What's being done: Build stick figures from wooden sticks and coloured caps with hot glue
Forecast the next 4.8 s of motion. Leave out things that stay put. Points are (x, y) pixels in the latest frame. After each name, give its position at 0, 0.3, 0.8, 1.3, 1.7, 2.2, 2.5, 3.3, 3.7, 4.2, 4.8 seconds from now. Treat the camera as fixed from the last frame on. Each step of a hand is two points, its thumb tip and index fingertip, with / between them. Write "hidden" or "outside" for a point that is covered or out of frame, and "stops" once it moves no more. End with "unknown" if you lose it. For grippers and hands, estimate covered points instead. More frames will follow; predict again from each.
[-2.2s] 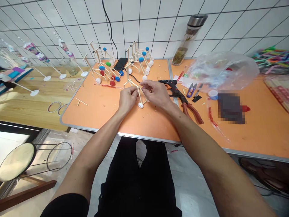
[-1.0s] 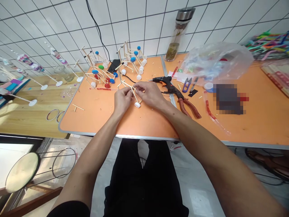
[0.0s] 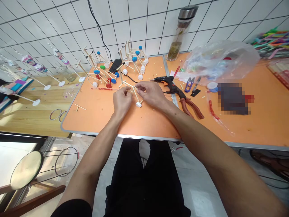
left hand: (128, 94)/(132, 90) (114, 88)/(116, 85) (131, 82)/(127, 77) (129, 77)/(128, 79) (128, 77)/(128, 79) (127, 78)/(128, 79) (126, 78)/(127, 78) (127, 78)/(128, 80) stops
right hand: (138, 91)/(133, 90) (139, 91)/(133, 89) (139, 91)/(133, 90) (138, 91)/(134, 90) (139, 91)/(134, 89) (144, 82)/(140, 81) (150, 80)/(145, 78) (138, 92)/(135, 90) (137, 92)/(135, 94) (136, 91)/(133, 91) (136, 90)/(133, 92)

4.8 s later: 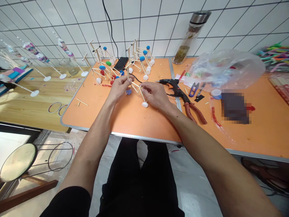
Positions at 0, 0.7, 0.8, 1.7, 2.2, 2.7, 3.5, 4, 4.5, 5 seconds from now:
left hand: (133, 78)/(134, 80) (133, 78)/(134, 80) (133, 78)/(134, 80) (134, 78)/(133, 80) (135, 77)/(133, 78) (129, 86)/(133, 74) (115, 74)/(115, 74) (127, 76)/(125, 71) (135, 77)/(132, 71) (133, 76)/(132, 71)
right hand: (141, 90)/(138, 92) (141, 90)/(137, 89) (141, 90)/(137, 89) (149, 86)/(144, 83) (148, 86)/(144, 83) (148, 86)/(144, 83) (153, 85)/(149, 82) (153, 85)/(148, 83) (152, 83)/(146, 81) (150, 81)/(144, 80)

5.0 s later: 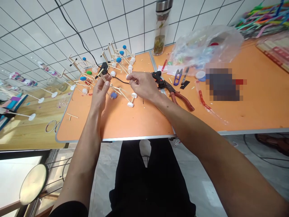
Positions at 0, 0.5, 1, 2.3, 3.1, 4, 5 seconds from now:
left hand: (109, 81)/(110, 76) (109, 81)/(110, 77) (111, 81)/(111, 79) (119, 83)/(113, 81) (120, 84)/(114, 81) (115, 79)/(114, 83) (114, 81)/(115, 83)
right hand: (131, 82)/(125, 81) (129, 89)/(121, 85) (123, 91)/(121, 90) (121, 90)/(122, 93) (122, 90)/(122, 94) (121, 94)/(121, 93) (123, 92)/(123, 92)

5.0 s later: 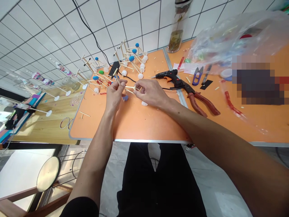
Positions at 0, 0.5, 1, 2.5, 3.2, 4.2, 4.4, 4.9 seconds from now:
right hand: (134, 91)/(134, 91) (135, 92)/(134, 91) (134, 91)/(135, 91) (136, 90)/(134, 92) (135, 91)/(135, 92) (133, 94)/(135, 94) (133, 93)/(135, 93) (136, 76)/(141, 82)

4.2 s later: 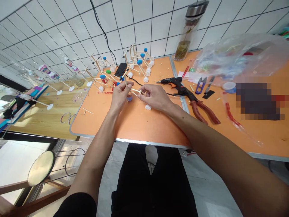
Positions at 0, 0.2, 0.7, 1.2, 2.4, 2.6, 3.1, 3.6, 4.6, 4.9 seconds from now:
right hand: (138, 95)/(140, 96) (138, 95)/(140, 95) (144, 78)/(147, 85) (146, 76)/(149, 84) (147, 75)/(150, 84) (147, 76)/(150, 83) (147, 77)/(151, 84) (146, 79)/(151, 85) (177, 80)/(176, 75) (174, 87)/(179, 81)

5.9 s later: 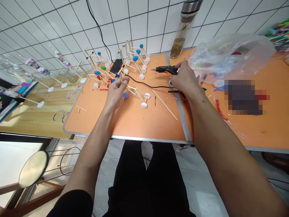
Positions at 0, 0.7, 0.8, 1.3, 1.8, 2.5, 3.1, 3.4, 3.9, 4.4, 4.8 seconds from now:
black hot glue gun: (169, 70) (168, 63) (168, 63) (167, 61) (166, 71) (164, 80) stops
right hand: (170, 79)/(174, 70) (166, 78)/(173, 68) (165, 78)/(173, 69) (161, 73)/(169, 70) (162, 77)/(166, 76) (167, 81)/(169, 77) (143, 95)/(139, 94) (143, 95)/(141, 97) stops

